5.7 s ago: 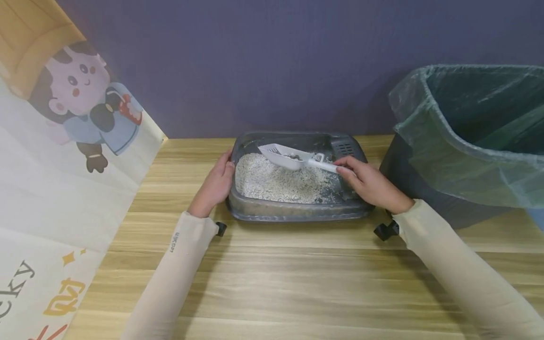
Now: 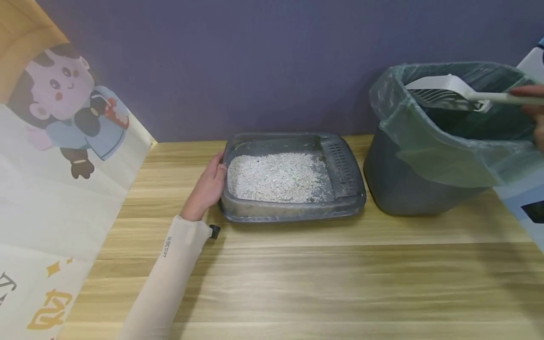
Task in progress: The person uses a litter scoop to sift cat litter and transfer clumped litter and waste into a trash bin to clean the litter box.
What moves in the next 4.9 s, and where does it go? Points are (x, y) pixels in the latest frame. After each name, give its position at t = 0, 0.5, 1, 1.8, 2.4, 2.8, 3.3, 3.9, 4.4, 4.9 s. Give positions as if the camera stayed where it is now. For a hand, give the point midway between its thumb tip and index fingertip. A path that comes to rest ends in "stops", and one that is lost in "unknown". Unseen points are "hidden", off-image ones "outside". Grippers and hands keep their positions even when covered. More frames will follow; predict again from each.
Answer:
white slotted litter scoop: hidden hidden hidden (299, 159) (281, 168) (284, 168) (299, 164) (298, 175) (311, 179) (301, 161)

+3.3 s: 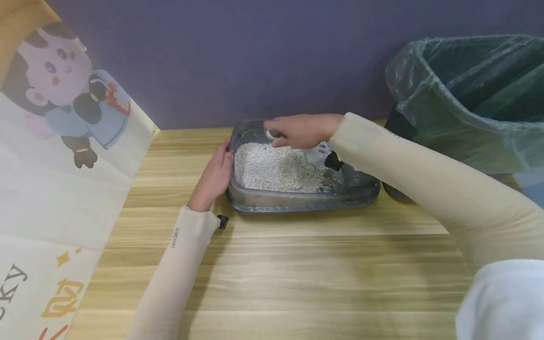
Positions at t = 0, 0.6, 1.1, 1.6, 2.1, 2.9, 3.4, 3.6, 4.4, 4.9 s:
white slotted litter scoop: (310, 152) (308, 163) (322, 167) (313, 149) (308, 167) (309, 165) (327, 171) (331, 171) (300, 182) (287, 185)
right hand: (271, 144) (281, 155) (283, 148) (288, 122) (295, 140) (326, 141) (359, 154) (364, 155) (331, 179) (311, 189)

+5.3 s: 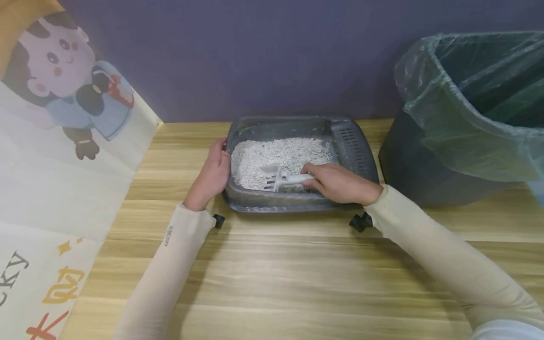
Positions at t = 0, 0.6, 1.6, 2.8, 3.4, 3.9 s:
white slotted litter scoop: (280, 178) (276, 164) (287, 139) (297, 132) (307, 138) (309, 142)
right hand: (305, 182) (313, 171) (326, 157) (338, 148) (347, 152) (351, 152)

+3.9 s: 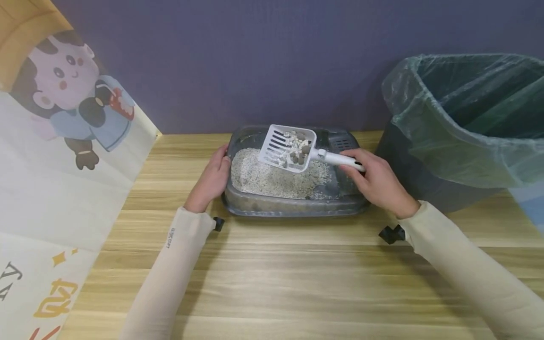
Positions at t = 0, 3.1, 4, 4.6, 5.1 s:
white slotted litter scoop: (304, 152) (358, 135) (286, 185) (276, 185) (273, 180)
right hand: (344, 161) (407, 144) (313, 184) (306, 189) (308, 183)

